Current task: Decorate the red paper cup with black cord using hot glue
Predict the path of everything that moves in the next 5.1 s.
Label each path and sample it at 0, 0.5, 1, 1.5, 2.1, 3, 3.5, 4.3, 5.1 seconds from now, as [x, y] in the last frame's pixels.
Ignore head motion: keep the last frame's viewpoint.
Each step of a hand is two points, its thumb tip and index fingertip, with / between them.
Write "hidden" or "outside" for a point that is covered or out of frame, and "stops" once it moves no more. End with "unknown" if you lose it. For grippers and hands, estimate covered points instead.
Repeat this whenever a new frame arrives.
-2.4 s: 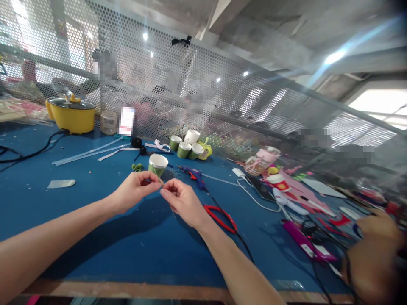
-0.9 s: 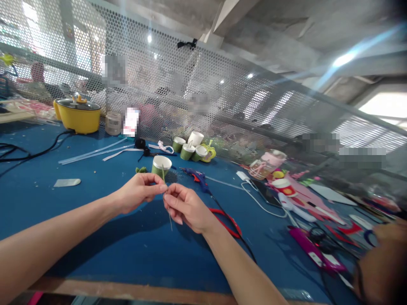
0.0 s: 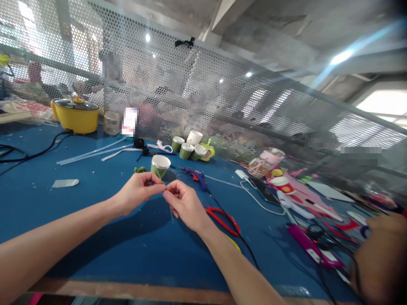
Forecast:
left hand: [167, 186]/[160, 189] [167, 186]/[162, 188] [166, 185]/[159, 189] [169, 190]/[162, 192] [168, 186]/[161, 191] [173, 179]/[165, 185] stops

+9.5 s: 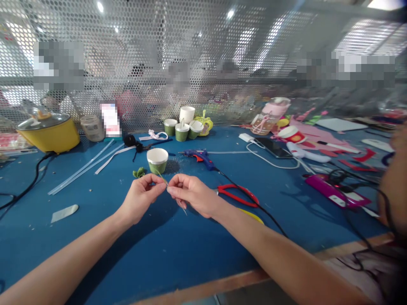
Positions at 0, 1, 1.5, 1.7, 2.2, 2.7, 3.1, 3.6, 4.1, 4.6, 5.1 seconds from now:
thin wire stem wrapped in green cord: [167, 185] [167, 185] [168, 188] [167, 187] [167, 186] [167, 184] [168, 186] [168, 188] [168, 187] [167, 184] [164, 192]
left hand: [168, 183]/[163, 186] [170, 186]/[165, 185] [169, 185]/[163, 189] [169, 184]/[163, 188] [168, 185]/[162, 188] [168, 184]/[164, 186] [169, 185]/[161, 188] [169, 185]/[163, 187] [169, 184]/[163, 189] [171, 181]/[164, 186] [165, 191]/[161, 195]
right hand: [167, 188]/[171, 190] [168, 189]/[170, 191] [167, 193]/[171, 194] [166, 192]/[170, 194] [165, 191]/[168, 195] [167, 188]/[169, 191] [168, 189]/[170, 192] [166, 192]/[170, 193] [166, 192]/[169, 196] [167, 189]/[172, 192] [164, 197]/[168, 198]

